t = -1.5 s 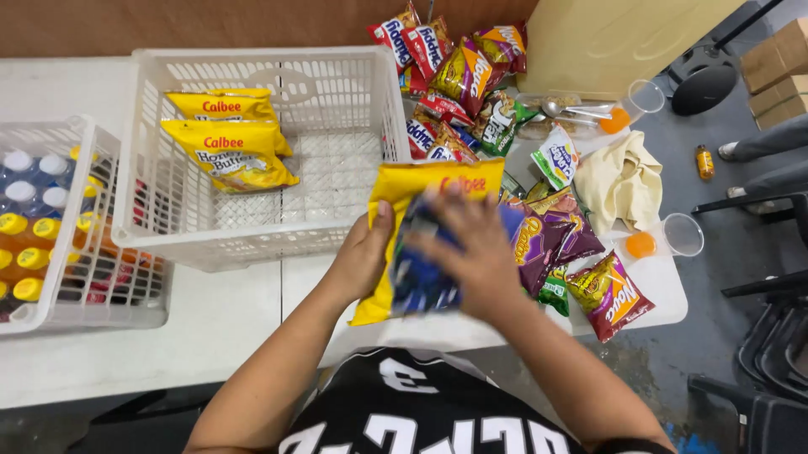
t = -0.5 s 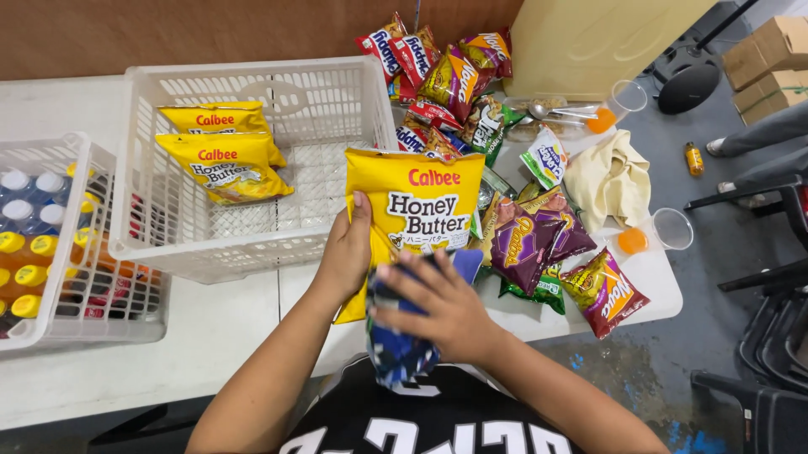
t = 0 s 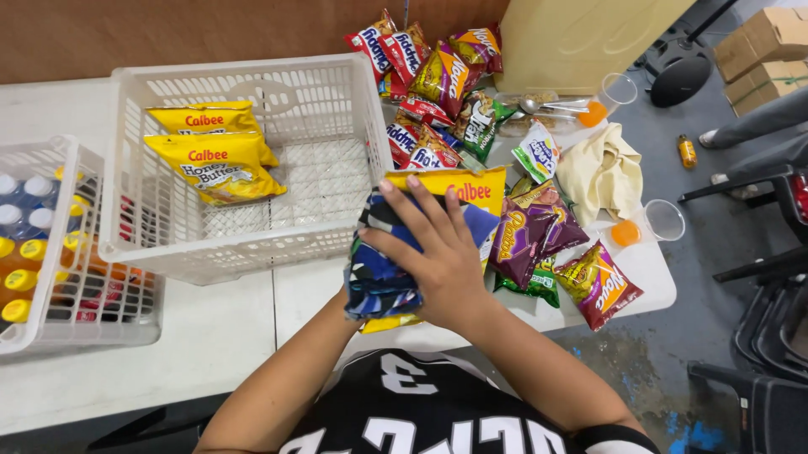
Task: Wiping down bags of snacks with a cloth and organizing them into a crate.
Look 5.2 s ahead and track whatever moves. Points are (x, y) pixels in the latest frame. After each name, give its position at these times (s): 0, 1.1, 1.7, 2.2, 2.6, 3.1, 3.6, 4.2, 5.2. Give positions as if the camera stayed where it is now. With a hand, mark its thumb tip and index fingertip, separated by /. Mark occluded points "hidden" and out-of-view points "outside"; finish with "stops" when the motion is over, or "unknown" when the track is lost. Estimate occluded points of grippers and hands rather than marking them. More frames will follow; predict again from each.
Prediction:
large yellow Calbee Honey Butter chip bag: (432, 246) (415, 223) (474, 176) (412, 234) (410, 233) (383, 218) (385, 218) (384, 250) (413, 226)
blue patterned cloth: (398, 252) (517, 206) (553, 225) (445, 214) (411, 294) (379, 309) (376, 294) (424, 203) (495, 210)
left hand: (390, 215)/(420, 192) (343, 188)/(372, 197) (446, 209)/(381, 128) (393, 211)/(427, 223) (368, 192)/(404, 211) (337, 169)/(374, 187) (322, 183)/(368, 195) (330, 202)/(372, 219) (355, 217)/(362, 179)
right hand: (364, 290)/(367, 228) (499, 197)/(494, 200) (478, 235)/(509, 206) (419, 236)/(427, 186) (401, 303)/(372, 288) (368, 327)/(337, 317) (363, 308)/(338, 289) (392, 223)/(396, 172) (451, 238)/(458, 212)

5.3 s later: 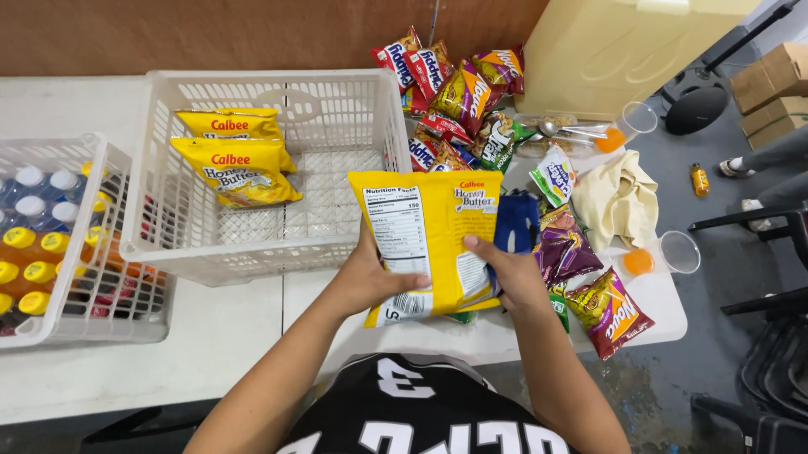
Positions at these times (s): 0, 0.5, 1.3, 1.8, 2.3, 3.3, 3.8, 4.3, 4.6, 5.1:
large yellow Calbee Honey Butter chip bag: (429, 243) (409, 214) (411, 251) (405, 248) (413, 236) (427, 239) (409, 230) (423, 220) (402, 194) (393, 206)
blue patterned cloth: (515, 230) (413, 268) (456, 277) (445, 298) (411, 294) (404, 235) (421, 243) (424, 243) (404, 303) (426, 246)
left hand: (420, 284)/(389, 206) (402, 237)/(375, 198) (393, 257)/(389, 215) (369, 214)/(386, 218) (373, 205)/(403, 222) (393, 213)/(416, 237) (367, 204)/(392, 229) (370, 197)/(391, 221) (341, 188)/(372, 187) (332, 197)/(368, 196)
right hand: (473, 247)/(486, 222) (390, 302)/(388, 249) (451, 282)/(416, 272) (434, 308)/(404, 292) (401, 303)/(373, 289) (375, 258)/(380, 203) (391, 272)/(405, 219) (390, 275)/(405, 214) (392, 308)/(382, 289) (399, 285)/(409, 221)

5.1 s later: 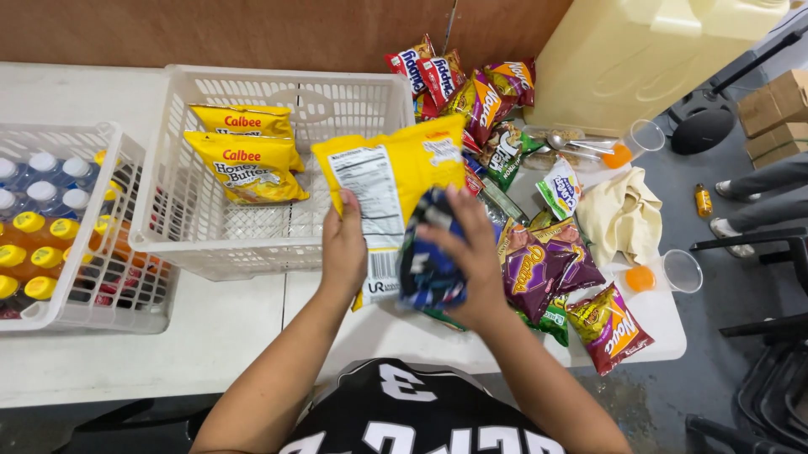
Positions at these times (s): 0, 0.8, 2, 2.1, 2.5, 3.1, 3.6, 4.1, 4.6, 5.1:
large yellow Calbee Honey Butter chip bag: (401, 211) (410, 223) (401, 225) (405, 226) (427, 243) (416, 231) (405, 216) (401, 183) (392, 179) (397, 189)
blue patterned cloth: (433, 252) (415, 315) (395, 319) (415, 299) (400, 231) (385, 269) (467, 251) (387, 322) (387, 317) (476, 282)
left hand: (342, 199)/(376, 200) (360, 192)/(385, 214) (352, 194)/(381, 207) (361, 197)/(389, 214) (392, 215)/(412, 239) (390, 227)/(400, 215) (349, 192)/(382, 197) (324, 182)/(330, 165) (317, 186)/(318, 176) (312, 189)/(317, 167)
right hand: (405, 290)/(417, 226) (401, 321)/(380, 307) (383, 328)/(361, 315) (400, 304)/(385, 290) (369, 255)/(383, 192) (362, 291)/(366, 237) (447, 286)/(456, 222) (373, 333)/(359, 319) (375, 326)/(359, 314) (499, 269)/(473, 242)

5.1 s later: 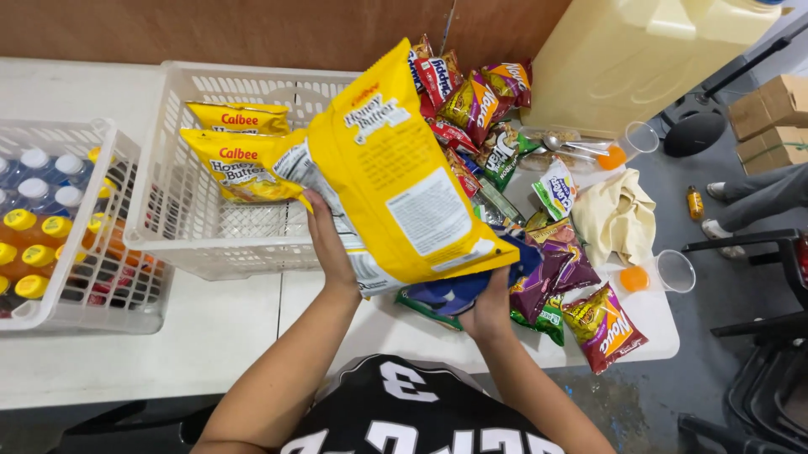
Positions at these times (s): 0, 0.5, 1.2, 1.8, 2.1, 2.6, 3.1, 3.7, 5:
large yellow Calbee Honey Butter chip bag: (394, 187) (416, 194) (411, 252) (416, 253) (416, 255) (398, 249) (401, 264) (402, 255) (398, 241)
blue patterned cloth: (473, 280) (499, 275) (446, 242) (402, 306) (415, 291) (462, 227) (447, 235) (471, 219) (414, 297)
left hand: (308, 187)/(313, 165) (342, 190)/(358, 167) (365, 220)/(395, 208) (352, 203)/(391, 214) (350, 196)/(397, 210) (348, 195)/(385, 213) (359, 206)/(404, 225) (342, 203)/(384, 212) (340, 196)/(380, 201)
right hand: (496, 267)/(470, 240) (457, 266)/(477, 248) (403, 283)/(422, 215) (385, 323)/(355, 295) (399, 318)/(374, 286) (441, 253)/(441, 199) (411, 265)/(423, 205) (439, 240)/(450, 189) (401, 310)/(371, 286)

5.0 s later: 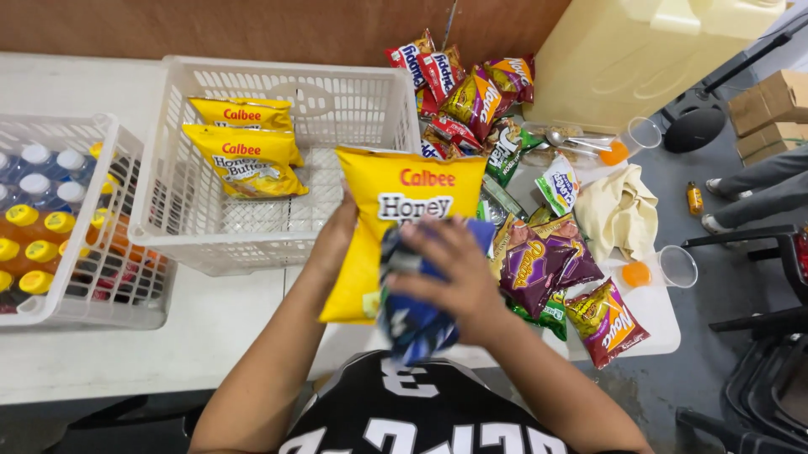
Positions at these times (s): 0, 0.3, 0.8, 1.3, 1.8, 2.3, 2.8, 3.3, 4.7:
large yellow Calbee Honey Butter chip bag: (404, 236) (409, 239) (413, 238) (430, 233) (407, 208) (404, 197) (395, 199) (416, 224) (431, 223)
blue patterned cloth: (422, 290) (442, 265) (502, 238) (528, 211) (435, 251) (427, 261) (464, 242) (467, 221) (437, 224)
left hand: (348, 191)/(386, 197) (345, 190)/(387, 191) (345, 186)/(363, 188) (419, 236)/(403, 210) (373, 199)/(385, 199) (359, 195)/(378, 200) (356, 199)/(374, 193) (389, 221)/(396, 212) (425, 252)/(426, 229)
right hand: (409, 303)/(379, 279) (434, 279)/(411, 249) (470, 261)/(465, 250) (497, 250)/(496, 215) (398, 278)/(414, 223) (396, 287)/(402, 238) (429, 253)/(444, 218) (435, 251)/(458, 186) (402, 248)/(419, 195)

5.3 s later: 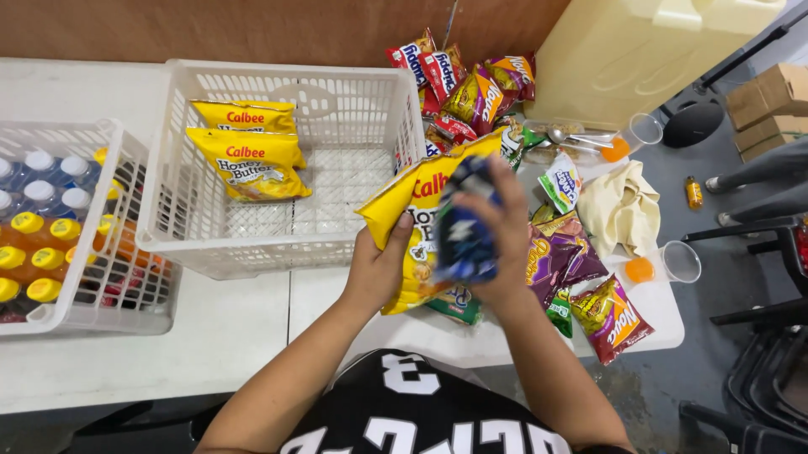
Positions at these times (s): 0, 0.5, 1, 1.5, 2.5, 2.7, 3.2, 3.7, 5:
large yellow Calbee Honey Butter chip bag: (434, 221) (410, 216) (417, 208) (447, 248) (453, 251) (450, 259) (450, 253) (426, 206) (433, 204)
blue patterned cloth: (467, 223) (469, 269) (428, 284) (465, 261) (474, 266) (527, 234) (520, 239) (464, 282) (459, 307)
left hand: (406, 221)/(419, 222) (376, 207)/(390, 200) (382, 198)/(398, 199) (435, 241)/(438, 239) (429, 247)/(433, 234) (436, 248)/(439, 240) (428, 235)/(434, 242) (382, 203)/(395, 196) (410, 209)/(397, 162)
right hand: (441, 260)/(451, 197) (447, 283)/(459, 240) (397, 318)/(414, 261) (426, 293)/(461, 226) (450, 287)/(465, 231) (493, 246)/(519, 202) (468, 277)/(499, 207) (439, 307)/(460, 260) (435, 306)/(453, 279)

